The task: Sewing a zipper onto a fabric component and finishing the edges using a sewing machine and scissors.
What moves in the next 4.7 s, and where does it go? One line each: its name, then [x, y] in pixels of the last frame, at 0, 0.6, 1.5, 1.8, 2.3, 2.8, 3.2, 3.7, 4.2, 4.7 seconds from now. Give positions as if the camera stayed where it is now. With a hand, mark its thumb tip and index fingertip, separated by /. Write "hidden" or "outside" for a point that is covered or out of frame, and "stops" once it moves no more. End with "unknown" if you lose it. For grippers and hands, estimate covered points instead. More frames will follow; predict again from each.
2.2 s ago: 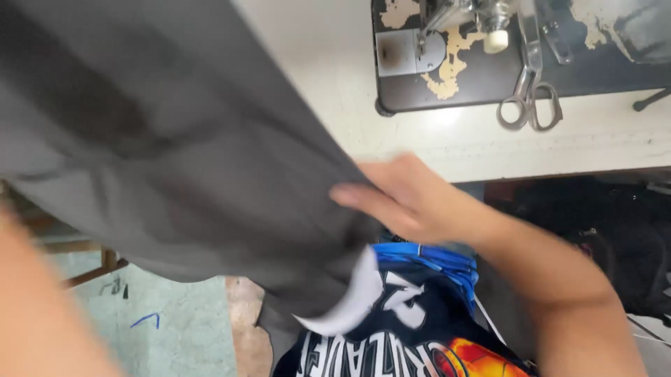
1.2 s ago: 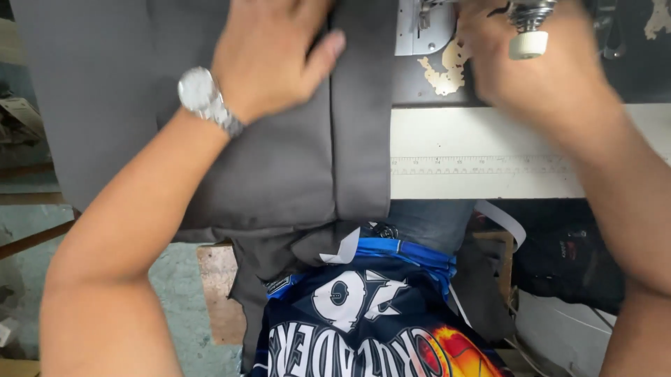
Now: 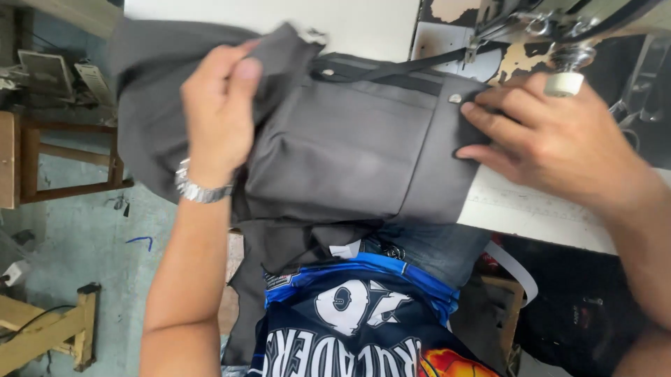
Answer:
dark gray trousers with zipper: [283, 141] [293, 126] [295, 138] [275, 100] [284, 142] [296, 143] [295, 150] [296, 153] [278, 127] [280, 113]
left hand: [243, 62]/[247, 66] [240, 27]/outside [285, 3]/[255, 9] [423, 104]/[422, 73] [446, 106]/[438, 76] [434, 89]/[435, 79] [433, 85]/[426, 82] [431, 82]/[425, 76] [426, 137]/[434, 85] [432, 128]/[443, 98]
right hand: [462, 151]/[471, 107] [449, 151]/[468, 103] [443, 164]/[464, 95] [442, 161]/[465, 94] [470, 126]/[480, 72] [462, 103]/[482, 72] [456, 108]/[503, 82] [470, 100]/[487, 86] [483, 150]/[479, 93] [450, 168]/[465, 120]

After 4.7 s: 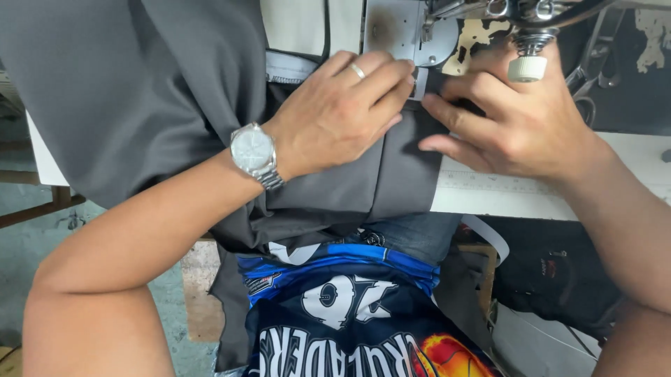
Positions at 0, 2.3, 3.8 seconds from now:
dark gray trousers with zipper: [225, 115] [233, 149] [244, 179]
right hand: [419, 154]/[429, 102] [430, 169]/[403, 104] [412, 151]/[412, 85]

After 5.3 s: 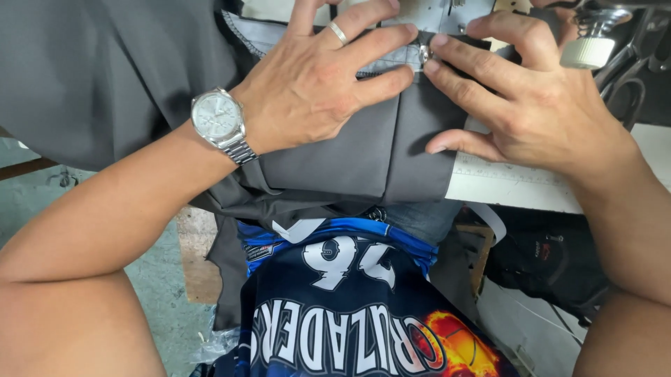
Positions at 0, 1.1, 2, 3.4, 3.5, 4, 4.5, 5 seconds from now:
dark gray trousers with zipper: [241, 168] [250, 162] [242, 135] [240, 165] [242, 166] [240, 164] [242, 166] [246, 164]
left hand: [370, 67]/[405, 65] [381, 79]/[399, 56] [301, 35]/[278, 29] [402, 67]/[402, 69] [395, 63]/[404, 68] [381, 56]/[395, 76] [380, 65]/[384, 71] [389, 114]/[415, 73]
right hand: [424, 148]/[431, 61] [439, 156]/[426, 82] [435, 148]/[423, 78] [465, 147]/[444, 88] [465, 148]/[440, 88] [469, 147]/[445, 91] [447, 162]/[450, 90] [458, 173]/[471, 105]

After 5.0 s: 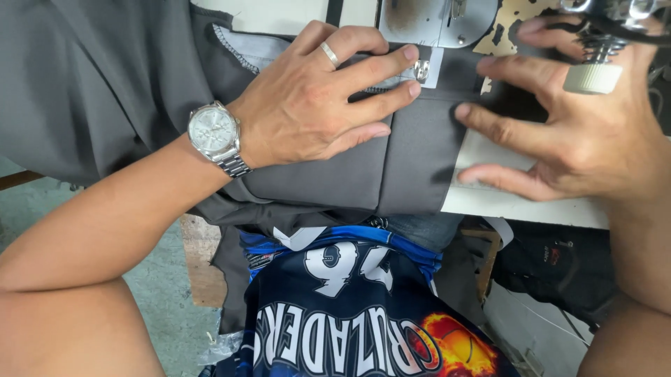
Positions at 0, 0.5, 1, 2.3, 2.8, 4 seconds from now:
dark gray trousers with zipper: [241, 178] [239, 180] [239, 184] [241, 179] [244, 148] [240, 134]
left hand: [386, 124]/[411, 85] [386, 125]/[409, 84] [389, 134]/[407, 82] [387, 162]/[419, 80] [393, 134]/[427, 54] [388, 130]/[432, 44]
right hand: [456, 185]/[470, 116] [476, 130]/[481, 56] [435, 107]/[467, 93] [448, 147]/[449, 84] [461, 119]/[465, 50] [539, 6]/outside

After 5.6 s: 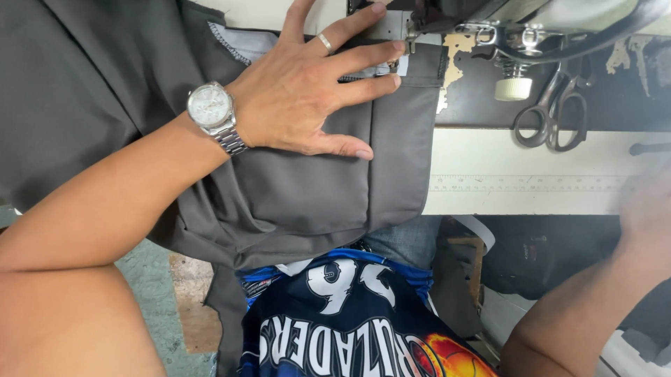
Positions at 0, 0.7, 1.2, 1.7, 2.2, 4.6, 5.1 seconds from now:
dark gray trousers with zipper: [231, 162] [237, 156] [240, 161] [242, 161] [247, 153] hidden hidden
left hand: [370, 159]/[395, 78] [368, 145]/[400, 70] [375, 151]/[405, 72] [384, 132]/[403, 67] [386, 138]/[408, 67] unknown
right hand: [660, 176]/[658, 187] [496, 154]/[484, 145] [458, 88]/[416, 68] [457, 90]/[420, 73] [469, 98]/[422, 69] unknown

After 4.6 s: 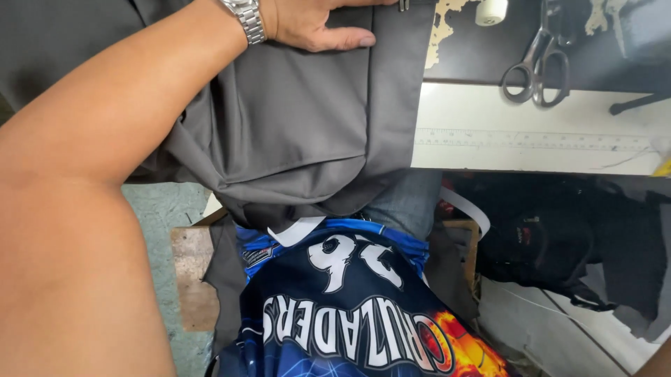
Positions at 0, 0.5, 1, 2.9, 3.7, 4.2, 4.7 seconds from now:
dark gray trousers with zipper: hidden hidden [208, 116] [187, 138] [192, 133] [193, 132] [199, 133]
large metal scissors: [543, 47] [543, 47] [543, 47] [373, 147] [362, 172] [362, 179] [365, 178]

